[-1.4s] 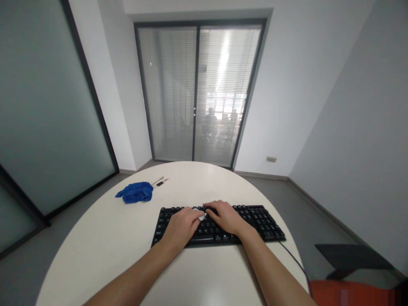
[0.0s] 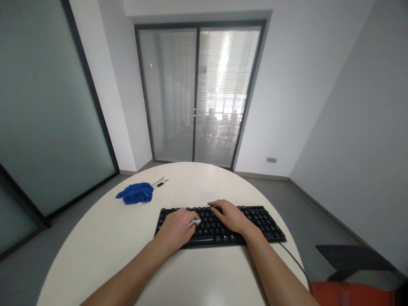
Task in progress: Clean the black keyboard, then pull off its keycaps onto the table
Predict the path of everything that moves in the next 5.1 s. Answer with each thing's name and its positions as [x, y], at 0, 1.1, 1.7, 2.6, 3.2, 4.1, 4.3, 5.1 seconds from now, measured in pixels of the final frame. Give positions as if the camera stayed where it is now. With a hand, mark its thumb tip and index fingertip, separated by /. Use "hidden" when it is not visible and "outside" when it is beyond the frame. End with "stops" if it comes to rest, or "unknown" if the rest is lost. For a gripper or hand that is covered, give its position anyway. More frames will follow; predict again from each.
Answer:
white cleaning wipe: [195, 222] [183, 209] [191, 213] [191, 219] [188, 211] [194, 216] [195, 210] [200, 221]
left hand: [193, 224]/[198, 221] [182, 211]/[187, 209] [186, 213]/[193, 211] [185, 220]/[195, 221] [182, 215]/[191, 211] [188, 215]/[196, 214] [190, 212]/[199, 209] [194, 222]/[204, 223]

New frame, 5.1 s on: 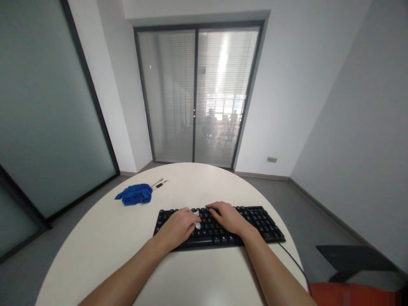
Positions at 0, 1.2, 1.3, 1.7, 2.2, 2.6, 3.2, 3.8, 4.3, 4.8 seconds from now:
white cleaning wipe: [198, 222] [200, 224] [200, 225] [201, 232] [205, 237] [202, 218] [196, 215] [193, 210] [196, 217] [199, 228]
left hand: [192, 223]/[202, 224] [192, 224]/[202, 228] [193, 225]/[201, 229] [195, 233]/[204, 238] [198, 237]/[209, 241] [193, 221]/[205, 216] [189, 217]/[198, 215] [190, 214]/[193, 201] [191, 248]/[190, 210] [192, 247]/[188, 210]
right hand: [210, 210]/[205, 208] [210, 210]/[205, 208] [210, 210]/[205, 208] [210, 210]/[205, 208] [210, 210]/[206, 208] [211, 210]/[205, 208] [205, 207]/[199, 205] [197, 217]/[186, 212] [201, 220]/[190, 216] [205, 231]/[199, 232]

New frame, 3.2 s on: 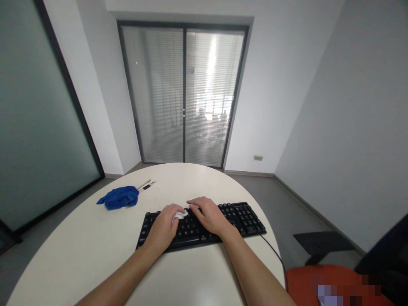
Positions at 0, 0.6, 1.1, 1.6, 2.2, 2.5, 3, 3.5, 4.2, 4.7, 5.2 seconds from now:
white cleaning wipe: [180, 214] [180, 209] [183, 216] [184, 223] [198, 238] [200, 228] [187, 212] [204, 209] [228, 185] stops
left hand: [176, 217]/[185, 214] [177, 213]/[180, 201] [178, 247]/[177, 210] [179, 246]/[176, 210] [178, 245]/[177, 210] [176, 246]/[177, 210] [175, 246]/[176, 208] [176, 248]/[176, 209] [172, 247]/[175, 207] [168, 248]/[173, 208] [166, 241]/[169, 204]
right hand: [192, 206]/[186, 204] [183, 216]/[173, 212] [188, 219]/[177, 216] [191, 229]/[186, 230] [203, 246]/[196, 241] [204, 238]/[195, 231] [192, 213]/[180, 210] [211, 210]/[200, 208] [226, 185]/[225, 188] [226, 187]/[223, 181] [179, 202]/[181, 200]

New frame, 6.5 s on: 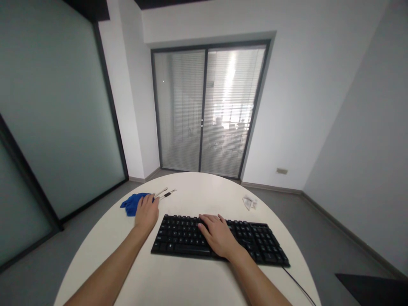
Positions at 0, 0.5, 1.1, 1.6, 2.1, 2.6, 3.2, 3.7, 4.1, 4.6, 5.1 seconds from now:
black keyboard: [219, 239] [219, 239] [219, 239] [219, 239] [219, 239] [234, 245] [236, 246] stops
black-handled wire keycap puller: [168, 195] [169, 200] [191, 205] [196, 217] [201, 212] [215, 209] [204, 209] [191, 205] [190, 208] [186, 211] [186, 210]
left hand: [154, 207]/[157, 198] [161, 203]/[164, 204] [179, 214]/[181, 214] [185, 225]/[188, 221] [181, 228]/[184, 213] [177, 227]/[180, 215] [178, 221]/[182, 218] stops
right hand: [201, 224]/[198, 217] [201, 220]/[202, 223] [199, 214]/[201, 212] [192, 215]/[189, 215] [195, 212]/[194, 219] [209, 208]/[209, 216] [198, 209]/[197, 210] [185, 207]/[185, 210] [184, 209]/[184, 214] [181, 213]/[180, 219] [182, 211]/[178, 214]

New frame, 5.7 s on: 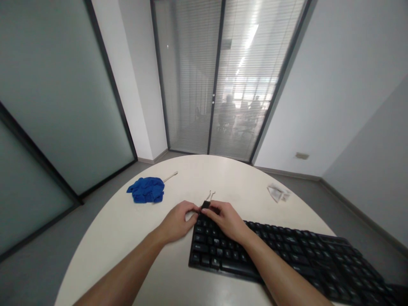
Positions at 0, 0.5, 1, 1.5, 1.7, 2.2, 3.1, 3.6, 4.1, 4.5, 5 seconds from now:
black-handled wire keycap puller: [206, 205] [209, 202] [210, 202] [211, 200] [211, 200] [210, 201] [210, 201] [211, 201] [210, 201] [220, 194] [223, 201]
black keycap: hidden hidden [200, 210] [199, 207] [198, 206] [194, 203] [190, 178] stops
left hand: [197, 215]/[201, 213] [200, 215]/[203, 213] [200, 211]/[204, 207] [199, 208]/[204, 204] [198, 206]/[201, 203] [195, 204]/[197, 202] [188, 179]/[191, 177] [189, 179]/[191, 177] [189, 184]/[191, 175] [203, 204]/[206, 199] [207, 210]/[213, 215]
right hand: [203, 210]/[203, 217] [206, 207]/[205, 211] [206, 206]/[205, 207] [206, 206]/[202, 206] [206, 206]/[202, 205] [207, 207]/[206, 209] [206, 207]/[206, 210] [206, 207]/[206, 210] [207, 206]/[206, 209] [217, 198]/[215, 199] [220, 204]/[217, 208]

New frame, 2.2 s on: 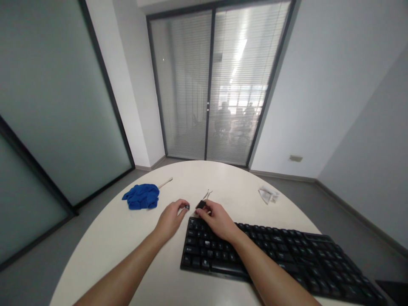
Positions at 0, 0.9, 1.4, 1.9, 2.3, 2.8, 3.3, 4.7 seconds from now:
black-handled wire keycap puller: [201, 205] [201, 205] [202, 205] [201, 205] [210, 198] [212, 204] [210, 208] [209, 210]
black keycap: [187, 207] [184, 183] stops
left hand: [187, 209]/[190, 206] [182, 185]/[185, 183] [183, 185]/[185, 183] [183, 189]/[184, 181] [195, 208]/[198, 203] [198, 214]/[205, 219] [198, 215]/[204, 218] [202, 222]/[205, 219]
right hand: [198, 210]/[197, 213] [197, 210]/[198, 214] [197, 210]/[197, 214] [198, 210]/[198, 213] [207, 201]/[205, 203] [209, 207]/[207, 211] [206, 211]/[206, 216] [207, 212]/[203, 213]

